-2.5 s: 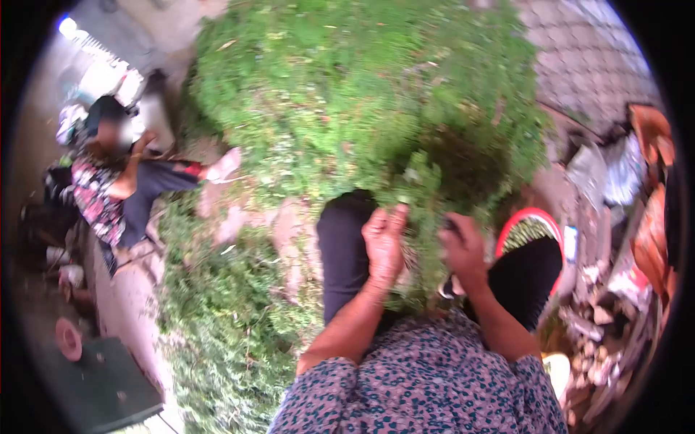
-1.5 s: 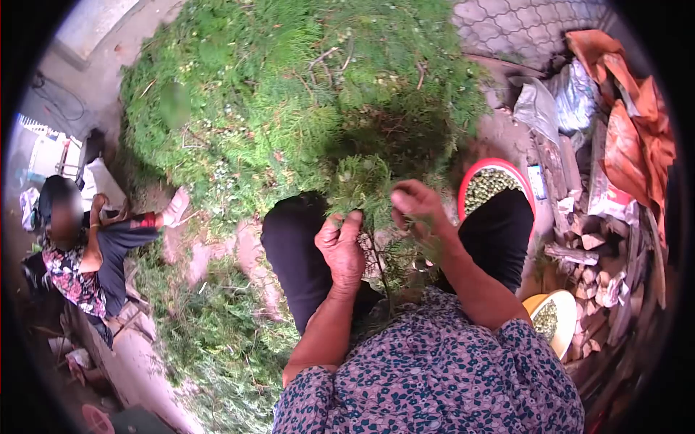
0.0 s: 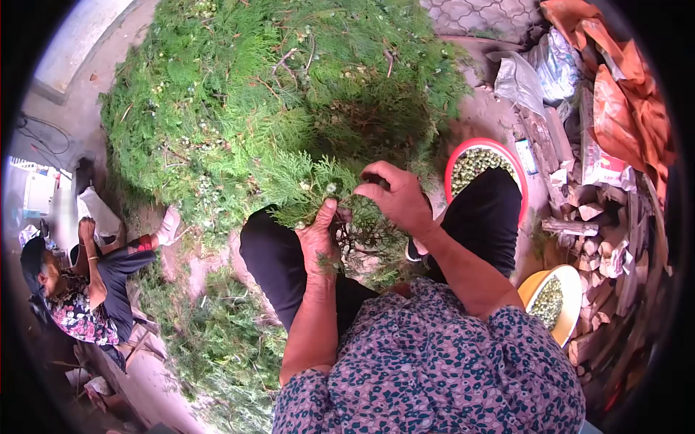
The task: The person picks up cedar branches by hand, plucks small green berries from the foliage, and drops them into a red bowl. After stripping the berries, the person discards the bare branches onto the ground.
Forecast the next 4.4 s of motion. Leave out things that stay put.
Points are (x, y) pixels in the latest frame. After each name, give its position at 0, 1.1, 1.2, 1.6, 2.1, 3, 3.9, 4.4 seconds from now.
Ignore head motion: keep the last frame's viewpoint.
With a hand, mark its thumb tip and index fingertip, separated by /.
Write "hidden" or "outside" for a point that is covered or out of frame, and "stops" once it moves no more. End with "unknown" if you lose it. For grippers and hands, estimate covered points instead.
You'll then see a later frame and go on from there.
small leafy cedar sprig: (324, 201) (334, 206) (336, 203) (346, 201) (351, 201) (338, 191) (340, 186) (330, 182)
handful of small green berries: (331, 189) (369, 182) (377, 182) (380, 189) (382, 197) hidden hidden hidden
left hand: (331, 200)/(324, 195) (340, 211)/(335, 214) (343, 210)/(338, 213) (358, 214)/(354, 211) (350, 209)/(345, 206) (331, 203)/(333, 198) (282, 187)/(290, 180) (285, 188)/(290, 179)
right hand: (365, 183)/(369, 176) (374, 183)/(367, 184) (380, 178)/(373, 177) (353, 200)/(353, 186) (382, 183)/(376, 177) (427, 150)/(420, 157) (449, 196)/(440, 186) (358, 235)/(351, 235)

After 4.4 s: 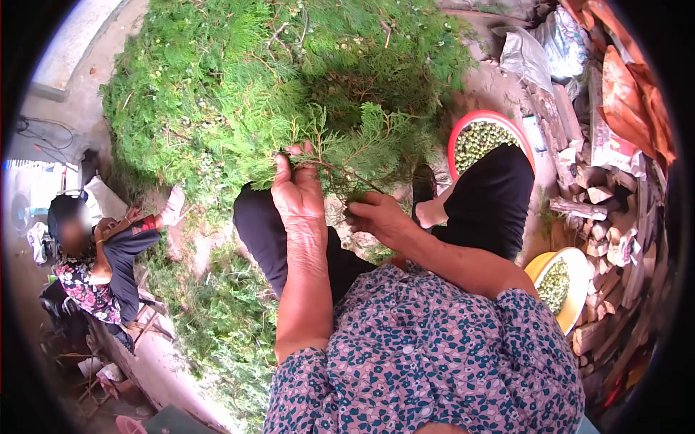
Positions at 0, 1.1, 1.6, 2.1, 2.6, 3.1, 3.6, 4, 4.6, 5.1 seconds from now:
small leafy cedar sprig: (324, 150) (334, 129) (214, 138) (206, 364) hidden hidden hidden hidden hidden hidden
thick-stemmed cedar branch with berries: hidden hidden hidden (189, 157) (189, 157) (189, 157) (197, 147) (195, 144) (229, 79) (274, 16)
left hand: (277, 156)/(282, 148) (323, 141)/(305, 131) (187, 151)/(189, 146) (191, 374)/(192, 370) (236, 332)/(237, 333) (212, 183)/(206, 190) (220, 160)/(205, 167) (214, 162)/(204, 169) (216, 86)/(220, 91) (323, 44)/(275, 39)
right hand: (353, 204)/(347, 204) (478, 126)/(475, 117) (503, 133)/(503, 125) (484, 124)/(482, 117) (417, 120)/(415, 112) (434, 107)/(433, 106) (435, 99)/(435, 101) (416, 105)/(414, 102) (407, 123)/(408, 114) (409, 125)/(409, 115)

